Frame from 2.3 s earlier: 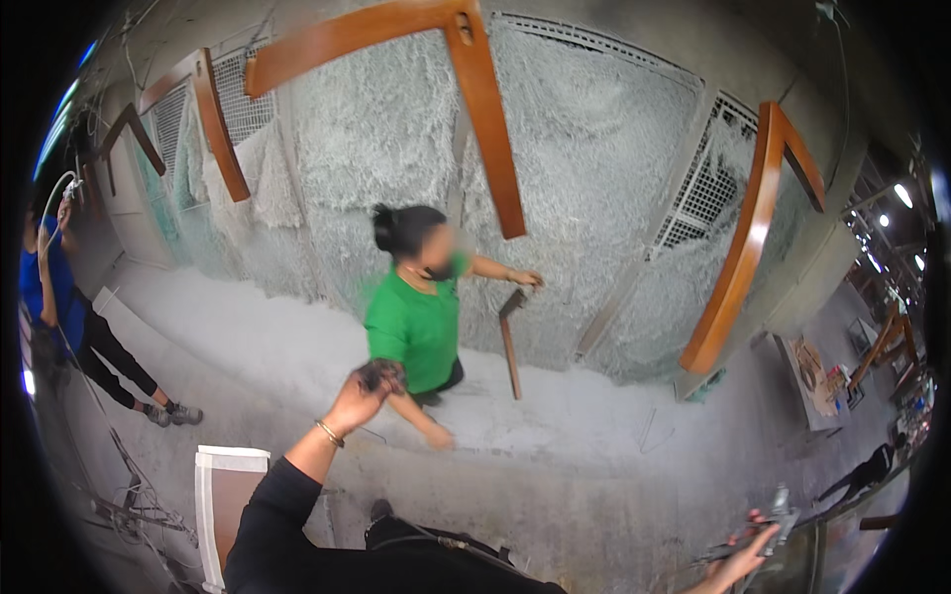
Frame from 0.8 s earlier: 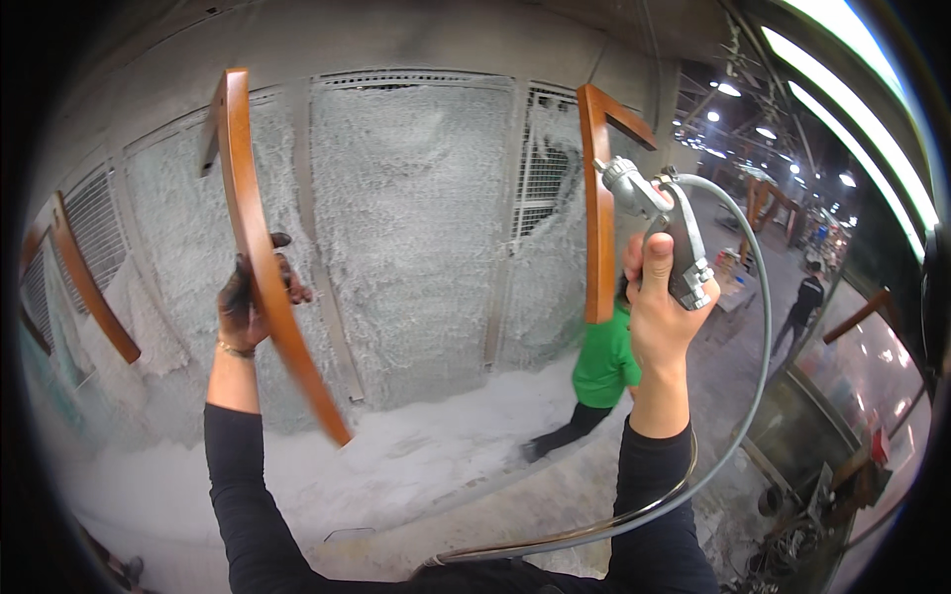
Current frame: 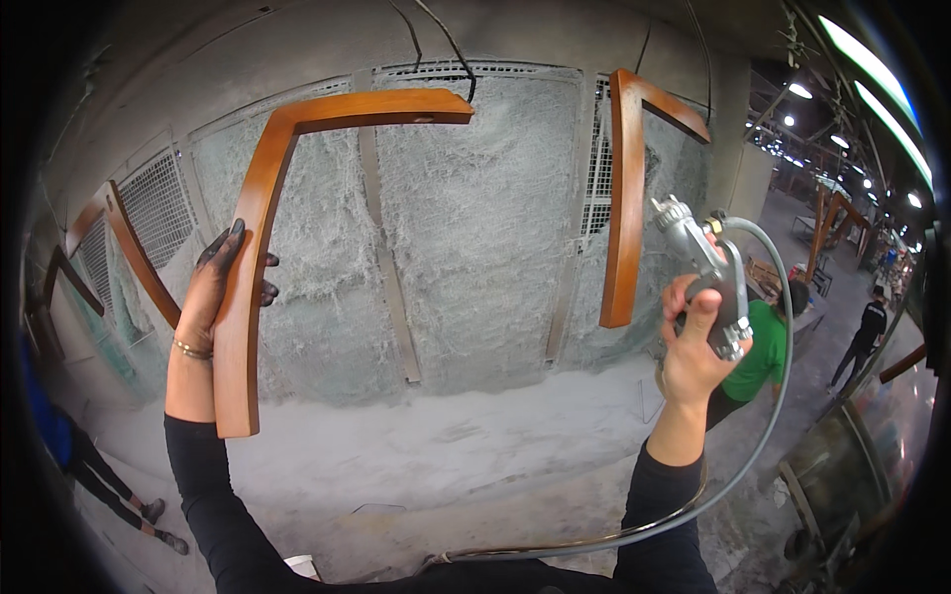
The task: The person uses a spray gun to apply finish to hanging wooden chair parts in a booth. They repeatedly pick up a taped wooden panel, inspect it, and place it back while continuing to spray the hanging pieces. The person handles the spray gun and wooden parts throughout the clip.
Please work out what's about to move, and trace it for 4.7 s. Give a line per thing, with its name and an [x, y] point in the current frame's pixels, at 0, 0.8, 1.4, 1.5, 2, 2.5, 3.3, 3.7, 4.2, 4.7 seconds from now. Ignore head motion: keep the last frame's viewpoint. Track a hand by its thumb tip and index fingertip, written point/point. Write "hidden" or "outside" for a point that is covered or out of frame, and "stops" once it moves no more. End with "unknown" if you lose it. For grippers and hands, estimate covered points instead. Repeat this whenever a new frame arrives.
silver spray gun with hose: [709, 270] [605, 334] [563, 447] [567, 446] [568, 446] [564, 441] [573, 402] [578, 404] [592, 317] [471, 324]
L-shaped wooden chair part: [276, 141] [249, 172] [227, 258] [227, 258] [227, 258] [227, 258] [227, 258] [204, 202] [220, 192] [207, 195]
left hand: [239, 226]/[256, 234] [203, 249]/[241, 251] [579, 507]/[604, 486] [571, 508]/[601, 490] [571, 501]/[594, 492] [572, 499]/[602, 484] [446, 447]/[447, 404] [162, 300]/[185, 302] [194, 248]/[218, 253] [178, 250]/[202, 253]
right hand: [705, 291]/[703, 247] [585, 358]/[600, 321] [555, 469]/[566, 454] [557, 473]/[569, 457] [559, 478]/[571, 461] [554, 475]/[568, 455] [562, 411]/[559, 418] [571, 413]/[576, 400] [582, 400]/[627, 281] [452, 362]/[497, 292]

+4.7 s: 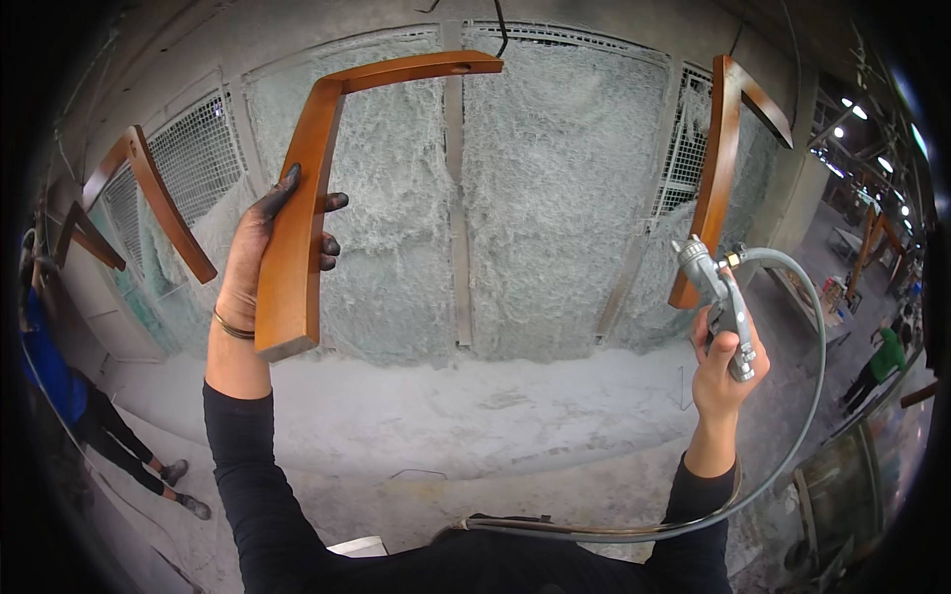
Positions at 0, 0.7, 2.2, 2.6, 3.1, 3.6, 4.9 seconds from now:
silver spray gun with hose: [719, 300] [747, 304] [742, 336] [743, 323] [698, 327] [638, 355] [726, 298]
L-shaped wooden chair part: [322, 111] [316, 67] [291, 72] [289, 78] [282, 83] [280, 91] [300, 83]
left hand: [296, 168]/[319, 179] [259, 234]/[250, 203] [292, 249]/[274, 213] [292, 245]/[279, 215] [250, 219]/[280, 226] [254, 221]/[281, 227] [284, 264]/[283, 239]
right hand: [725, 336]/[724, 272] [785, 392]/[748, 273] [790, 421]/[750, 306] [787, 385]/[744, 296] [760, 403]/[704, 305] [696, 424]/[646, 337] [790, 373]/[737, 261]

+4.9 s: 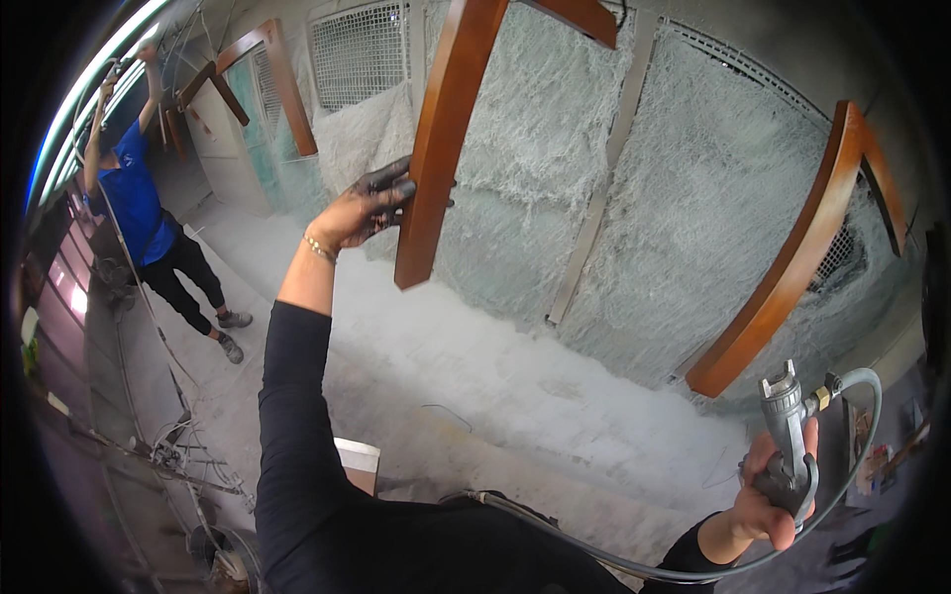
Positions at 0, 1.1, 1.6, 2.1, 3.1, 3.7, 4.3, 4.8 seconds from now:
silver spray gun with hose: [788, 438] [731, 504] [830, 433] [825, 404] [746, 379] [673, 359] [619, 385] [544, 462]
L-shaped wooden chair part: [473, 22] [505, 47] [500, 18] [455, 7] [456, 5] [436, 12] [409, 23] [376, 38]
left hand: [407, 190]/[416, 164] [504, 156]/[486, 121] [539, 131]/[466, 115] [347, 69]/[331, 74] [251, 82]/[258, 69] [246, 82]/[252, 69] [232, 77]/[238, 62] [345, 209]/[350, 176]
right hand: [784, 547]/[818, 406] outside/[754, 484] [794, 582]/[863, 400] [808, 511]/[854, 371] [727, 562]/[788, 322] [687, 498]/[705, 311] [577, 495]/[653, 361] [528, 500]/[538, 445]

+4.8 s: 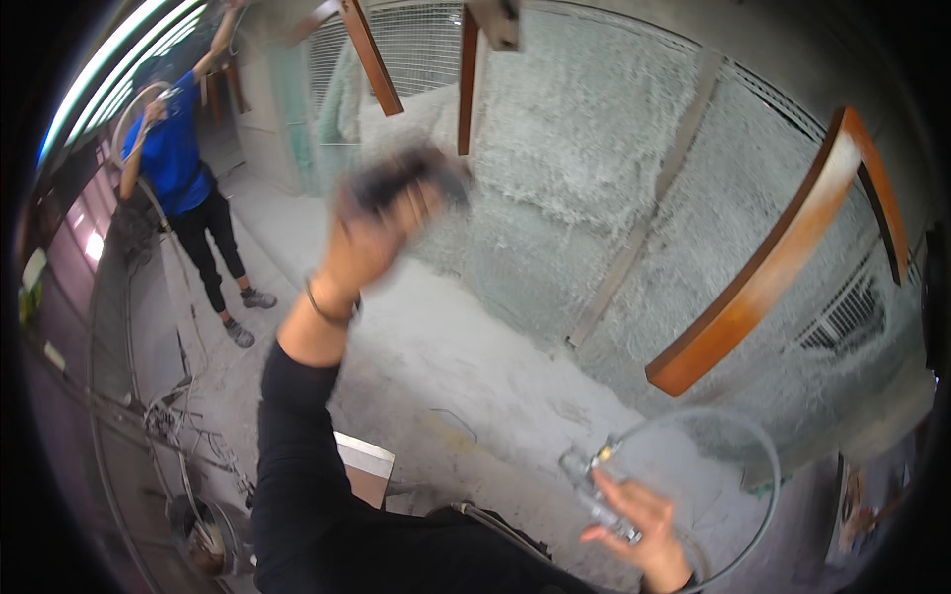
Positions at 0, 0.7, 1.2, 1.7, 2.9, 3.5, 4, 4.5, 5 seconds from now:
silver spray gun with hose: [597, 493] [671, 539] [666, 563] [711, 544] [677, 550] [815, 517] hidden [837, 558] [851, 544]
L-shaped wooden chair part: [841, 148] [841, 148] [841, 148] [841, 148] [841, 148] [841, 148] [840, 168] [860, 243] [841, 221]
left hand: [449, 204]/[461, 169] [674, 574]/[680, 567] [660, 586]/[681, 581] [691, 562]/[716, 543] [653, 483]/[649, 486] [700, 385]/[703, 324] [774, 190]/[737, 178] [814, 210]/[779, 222] [791, 195]/[760, 202]
right hand: [575, 529]/[595, 476] [651, 552]/[661, 537] [650, 570]/[652, 564] [700, 546]/[693, 551] [675, 555]/[679, 533] [812, 523]/[807, 509] unknown

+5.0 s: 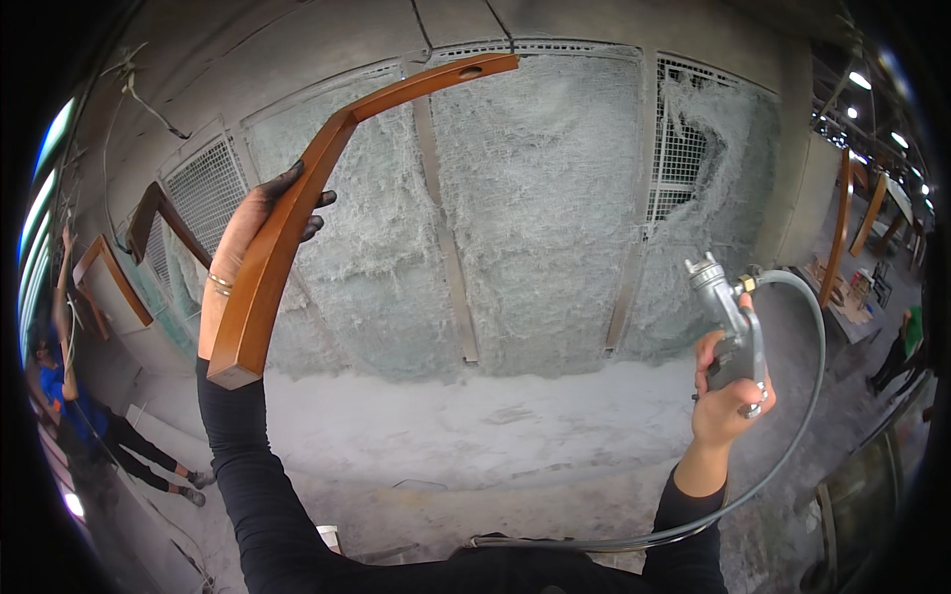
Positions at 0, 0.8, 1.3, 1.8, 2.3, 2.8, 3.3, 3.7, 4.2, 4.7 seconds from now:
silver spray gun with hose: [731, 327] [711, 302] [761, 267] [738, 307] [727, 347] [667, 369] [669, 342] [703, 329] [626, 364] [512, 436]
L-shaped wooden chair part: [334, 137] [303, 76] [301, 141] [310, 148] [274, 94] [276, 96] [272, 99] [271, 102] [289, 95] [297, 150]
left hand: [296, 165]/[318, 178] [296, 204]/[275, 165] [229, 197]/[235, 158] [233, 192]/[238, 156] [269, 213]/[260, 181] [285, 213]/[278, 181] [288, 215]/[283, 192] [285, 213]/[282, 191] [272, 185]/[307, 186] [275, 183]/[309, 187]
right hand: [751, 399]/[740, 297] [747, 357]/[717, 273] [828, 327]/[761, 235] [813, 377]/[735, 272] [786, 442]/[734, 304] [717, 521]/[700, 337] [720, 461]/[687, 307] [754, 396]/[712, 304] [675, 534]/[657, 344] [510, 490]/[520, 412]

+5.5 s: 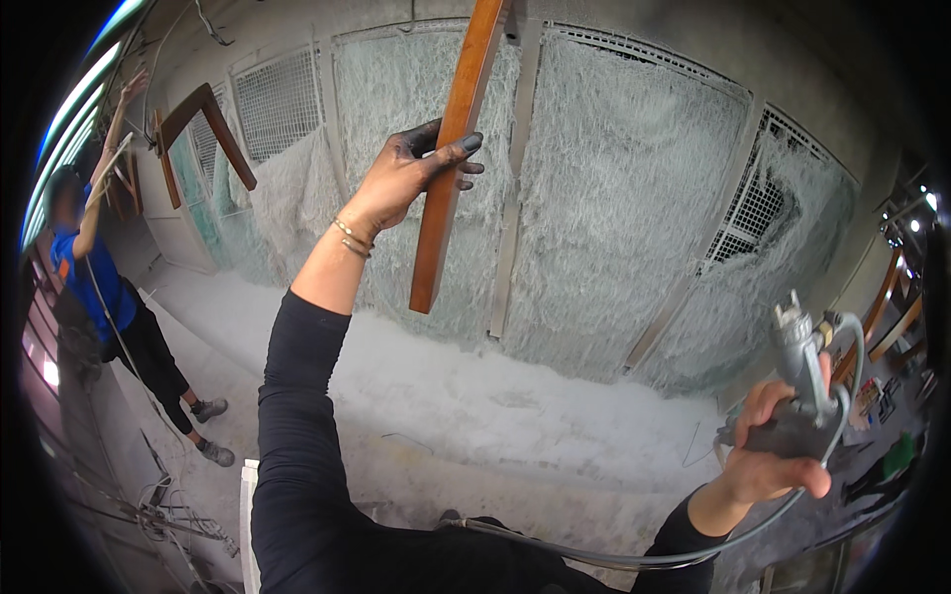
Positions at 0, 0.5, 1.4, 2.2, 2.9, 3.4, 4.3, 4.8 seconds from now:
silver spray gun with hose: [802, 379] [836, 146] [739, 405] [740, 361] [588, 304] [483, 276] [539, 221] [544, 164]
L-shaped wooden chair part: [481, 30] [476, 17] [447, 65] [437, 33] [420, 18] [402, 24] [396, 24] [393, 26]
left hand: [468, 147]/[466, 132] [452, 147]/[433, 129] [440, 118]/[444, 121] [254, 80]/[270, 85] [241, 100]/[246, 88] [245, 97]/[246, 84] [238, 101]/[243, 87] [238, 104]/[242, 91]
right hand: [820, 499]/[816, 341] [908, 174]/[815, 195] [793, 455]/[740, 382] [776, 400]/[765, 344] [631, 452]/[620, 269] [543, 404]/[511, 230] [562, 277]/[561, 197] [547, 202]/[578, 142]

